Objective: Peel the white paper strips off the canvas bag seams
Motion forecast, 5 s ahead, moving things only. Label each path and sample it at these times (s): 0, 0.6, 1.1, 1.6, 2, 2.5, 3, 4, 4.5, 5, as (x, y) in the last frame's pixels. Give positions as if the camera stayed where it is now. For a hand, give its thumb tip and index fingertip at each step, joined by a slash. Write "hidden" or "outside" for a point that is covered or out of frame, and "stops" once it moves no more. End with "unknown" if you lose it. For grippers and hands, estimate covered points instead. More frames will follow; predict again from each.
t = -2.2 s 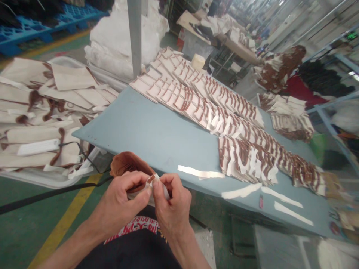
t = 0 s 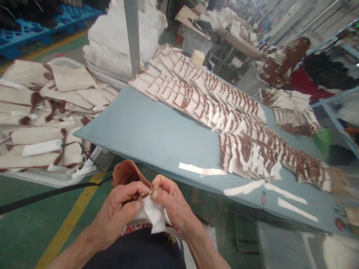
cream canvas bag with brown lining: (140, 196) (139, 198) (141, 213) (139, 210) (145, 205) (141, 197) (140, 201) (138, 211) (157, 206) (162, 194)
left hand: (146, 199)/(146, 211) (151, 195)/(143, 209) (147, 206)/(137, 217) (141, 217)/(132, 240) (135, 201)/(131, 221) (134, 201)/(149, 198) (134, 205)/(151, 200) (142, 213)/(122, 233) (146, 207)/(150, 223) (147, 196)/(167, 203)
right hand: (146, 198)/(155, 194) (149, 186)/(148, 185) (151, 188)/(136, 184) outside/(137, 208) (151, 215)/(156, 219) (155, 200)/(156, 211) (148, 199)/(156, 208) (142, 225)/(157, 224) (157, 215)/(167, 218) (175, 198)/(175, 209)

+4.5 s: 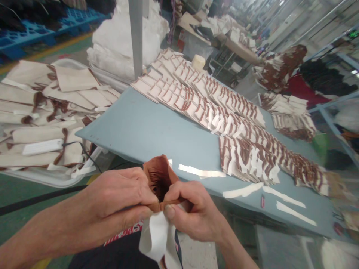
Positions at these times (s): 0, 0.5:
cream canvas bag with brown lining: (160, 203) (164, 192)
left hand: (150, 204)/(153, 219) (150, 194)/(169, 201)
right hand: (160, 211)/(170, 215) (177, 196)/(177, 207)

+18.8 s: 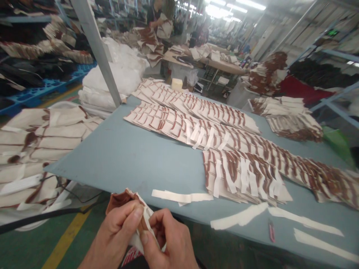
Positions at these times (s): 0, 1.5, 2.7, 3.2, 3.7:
cream canvas bag with brown lining: (136, 220) (152, 229) (142, 215) (148, 212) (152, 211)
right hand: (139, 233)/(146, 232) (158, 219)/(160, 228) (157, 191)/(161, 191) (160, 186)/(159, 186) (159, 200)/(159, 199)

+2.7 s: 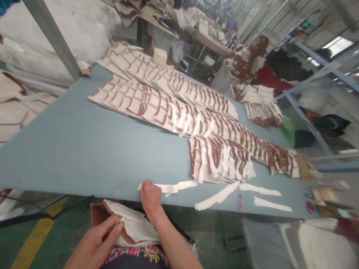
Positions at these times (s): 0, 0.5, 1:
cream canvas bag with brown lining: (125, 224) (131, 217) (137, 214)
left hand: (125, 222)/(121, 237) (135, 214)/(130, 228) (142, 209)/(134, 224)
right hand: (141, 186)/(145, 186) (144, 182)/(142, 182) (143, 196)/(143, 195)

